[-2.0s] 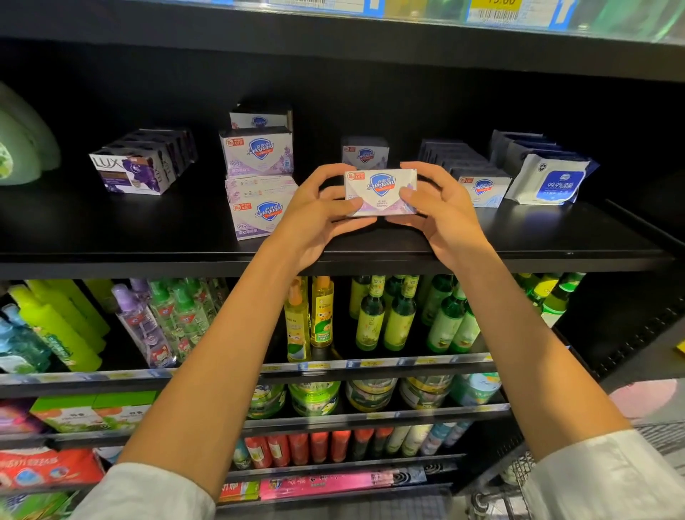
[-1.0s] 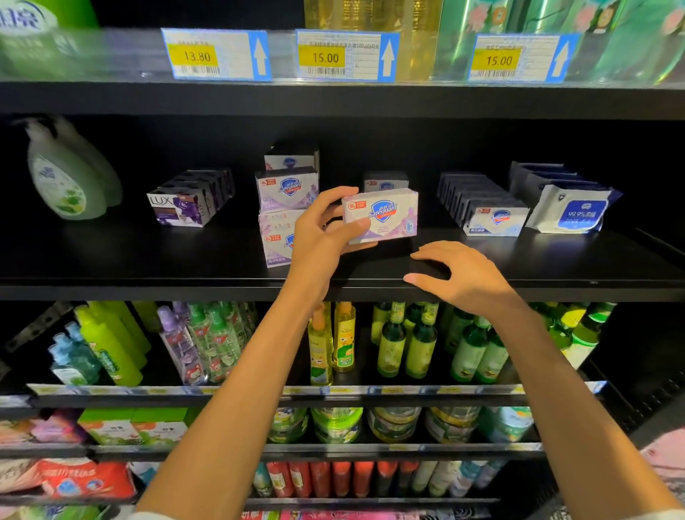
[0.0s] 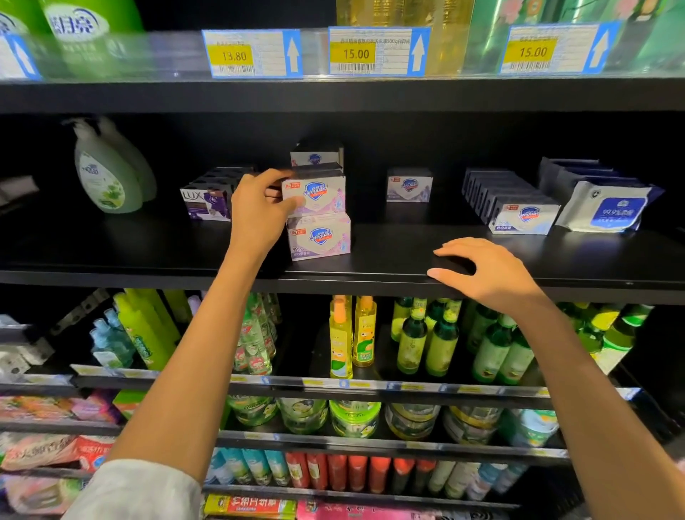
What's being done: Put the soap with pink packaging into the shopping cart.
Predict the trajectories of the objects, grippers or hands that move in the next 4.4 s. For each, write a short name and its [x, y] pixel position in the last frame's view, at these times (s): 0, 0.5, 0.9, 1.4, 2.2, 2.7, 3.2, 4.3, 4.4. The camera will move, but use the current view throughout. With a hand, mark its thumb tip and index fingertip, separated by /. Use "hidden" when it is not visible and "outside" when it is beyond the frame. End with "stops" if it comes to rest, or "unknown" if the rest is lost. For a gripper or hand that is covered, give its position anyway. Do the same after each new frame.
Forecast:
white and lilac Safeguard soap box: [409, 188] [409, 188] [409, 188] [407, 186] [408, 193] [442, 223] [440, 223] [433, 218] [433, 218]
left hand: [298, 198]/[291, 175] [297, 196]/[284, 171] [410, 277]/[408, 248] [409, 283]/[405, 250] [409, 285]/[404, 252] [412, 271]/[401, 231] [418, 221]/[416, 211] [409, 214]/[411, 208] [409, 214]/[412, 212]
right hand: [433, 270]/[435, 251] [434, 259]/[434, 252] [430, 214]/[437, 208] [420, 194]/[433, 173] [409, 190]/[425, 184] [456, 218]/[461, 215] [454, 217]/[458, 213] [455, 215]/[451, 211] [455, 218]/[451, 209]

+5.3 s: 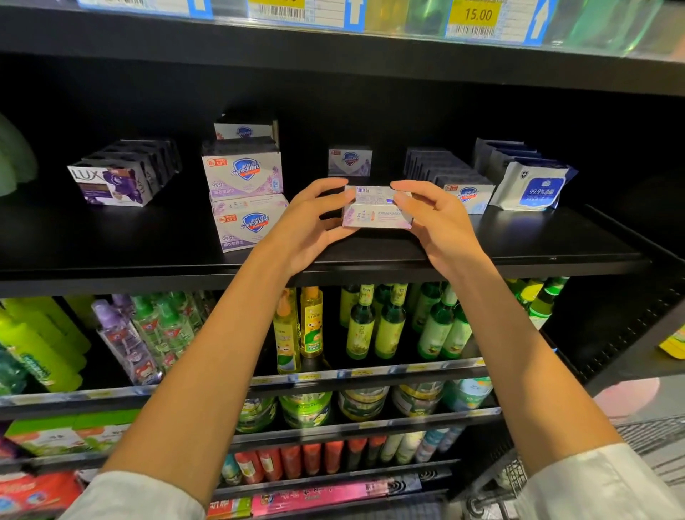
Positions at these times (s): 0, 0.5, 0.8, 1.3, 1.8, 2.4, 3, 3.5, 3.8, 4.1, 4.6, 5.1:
left hand: [352, 199]/[349, 187] [351, 208]/[346, 183] [352, 203]/[350, 185] [351, 196]/[351, 191] [353, 205]/[353, 188] [351, 203]/[353, 197] [353, 207]/[355, 195] [352, 204]/[350, 190] [353, 212]/[350, 186] [358, 210]/[346, 184] [362, 217]/[354, 189] [358, 219]/[349, 187]
right hand: [395, 197]/[392, 186] [396, 199]/[394, 188] [392, 210]/[394, 188] [389, 215]/[394, 185] [401, 187]/[388, 192] [397, 197]/[391, 189] [398, 198]/[391, 192] [400, 196]/[398, 181] [398, 199]/[396, 185] [396, 208]/[398, 182] [397, 211]/[396, 187] [391, 211]/[391, 190]

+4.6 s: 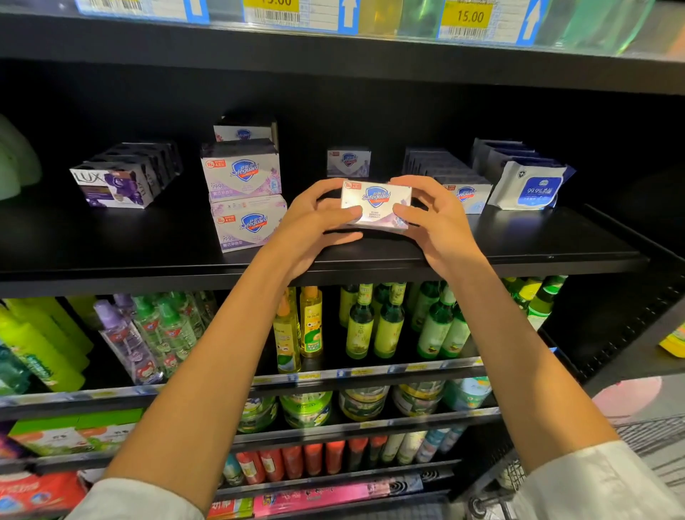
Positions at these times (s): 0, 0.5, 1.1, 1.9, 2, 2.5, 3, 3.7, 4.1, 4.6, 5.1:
white and lilac Safeguard soap box: [376, 205] [371, 206] [367, 209] [250, 182] stops
white and lilac Safeguard soap box: [349, 163] [349, 163] [349, 163] [349, 163] [349, 163] [349, 163] [348, 161] [341, 167] [356, 172] [388, 195] [385, 197]
left hand: [360, 217]/[351, 190] [356, 219]/[346, 187] [318, 279]/[315, 247] [306, 286]/[310, 258] [307, 287]/[311, 259] [310, 284]/[313, 252] [367, 272]/[356, 228] [367, 272]/[357, 232] [370, 275]/[356, 234] [372, 271]/[355, 236] [369, 208]/[358, 188]
right hand: [394, 211]/[393, 187] [388, 211]/[388, 191] [387, 211]/[386, 190] [277, 183]/[279, 155] [277, 181]/[279, 155] [321, 172]/[327, 157] [355, 176]/[370, 154] [345, 174]/[356, 161] [360, 172]/[373, 165] [400, 193]/[406, 196] [398, 194]/[396, 193]

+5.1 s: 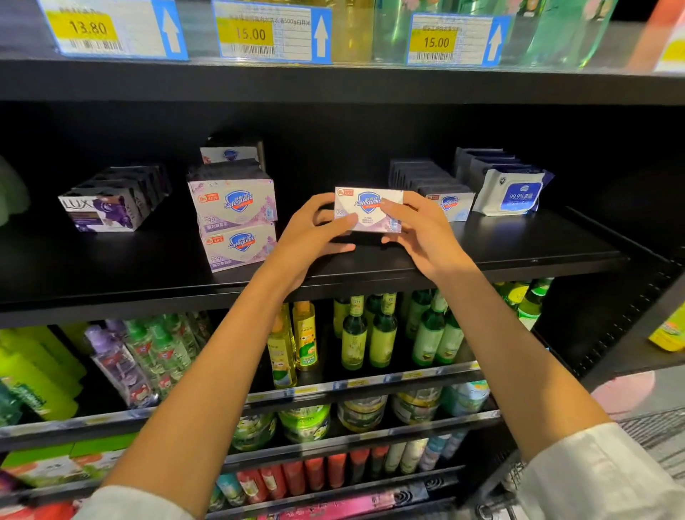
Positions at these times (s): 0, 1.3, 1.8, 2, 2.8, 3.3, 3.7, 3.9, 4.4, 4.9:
white and lilac Safeguard soap box: [369, 210] [359, 212] [357, 217] [358, 220] [354, 214] [356, 219] [355, 218] [353, 217] [360, 211] [355, 216]
left hand: [354, 222]/[343, 203] [336, 208]/[340, 206] [336, 221]/[334, 205] [336, 226]/[333, 204] [334, 226]/[330, 204] [335, 217]/[331, 202] [335, 215]/[333, 204] [334, 218]/[332, 202] [335, 209]/[337, 205] [332, 223]/[329, 205]
right hand: [382, 207]/[380, 206] [379, 209]/[374, 202] [381, 196]/[375, 196] [379, 207]/[371, 201] [379, 209]/[379, 194] [377, 220]/[378, 198] [380, 202]/[373, 195] [380, 195]/[365, 204] [381, 208]/[375, 201] [383, 201]/[376, 197]

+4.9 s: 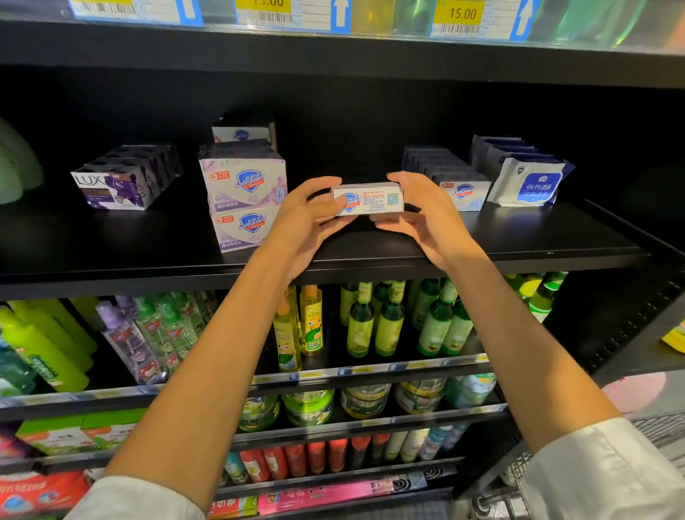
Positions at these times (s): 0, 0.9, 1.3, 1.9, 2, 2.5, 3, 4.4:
white and lilac Safeguard soap box: [245, 182] [245, 182] [245, 182] [245, 182] [245, 182] [245, 182] [245, 182] [259, 182]
white and lilac Safeguard soap box: [368, 199] [363, 198] [367, 207] [352, 193] [350, 187] [345, 167] [345, 162] [342, 157]
left hand: [344, 207]/[341, 189] [347, 212]/[337, 181] [345, 225]/[326, 182] [347, 274]/[348, 241] [347, 274]/[348, 241] [347, 272]/[345, 241] [347, 271]/[346, 240] [246, 229]/[213, 206]
right hand: [397, 186]/[389, 182] [382, 204]/[385, 184] [382, 217]/[387, 191] [366, 202]/[371, 182] [361, 202]/[368, 175] [354, 181]/[365, 156] [355, 173]/[363, 151] [274, 193]/[291, 160]

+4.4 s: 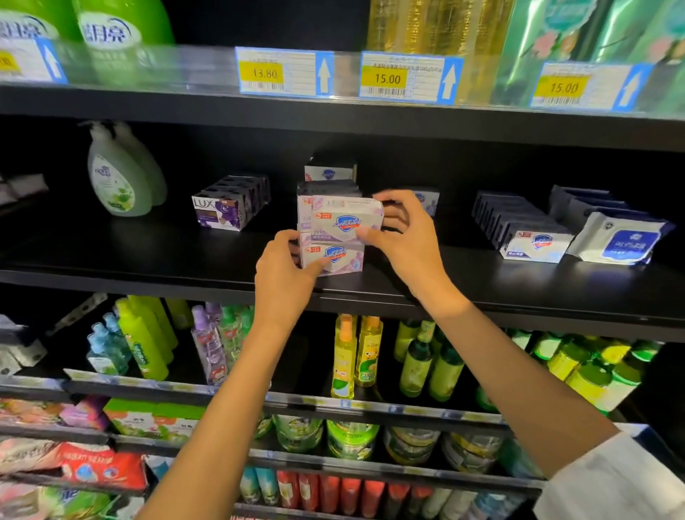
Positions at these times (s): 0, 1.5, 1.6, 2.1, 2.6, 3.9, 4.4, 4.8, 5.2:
white and lilac Safeguard soap box: [310, 208] [310, 208] [310, 208] [310, 208] [310, 208] [310, 208] [329, 212] [336, 214] [422, 217]
white and lilac Safeguard soap box: [347, 220] [418, 208] [418, 207] [424, 201] [424, 201] hidden hidden hidden hidden
white and lilac Safeguard soap box: [332, 257] [416, 253] [416, 253] [422, 240] [422, 220] [425, 209] stops
white and lilac Safeguard soap box: hidden [326, 243] [326, 243] [326, 243] [326, 243] [326, 243] [328, 246] [327, 247] [339, 246]
left hand: [327, 259]/[302, 235] [400, 254]/[389, 232] [400, 255]/[390, 232] [405, 239]/[396, 224] [409, 223]/[400, 208] [355, 246]/[353, 248] [320, 247]/[299, 224] [323, 244]/[299, 228] [331, 248]/[311, 230]
right hand: [358, 230]/[376, 202] [427, 220]/[441, 202] [427, 220]/[442, 200] [456, 233]/[461, 224] [455, 291]/[450, 267] [409, 236]/[410, 220] [342, 215]/[350, 183] [350, 220]/[360, 191] [437, 232]/[449, 206]

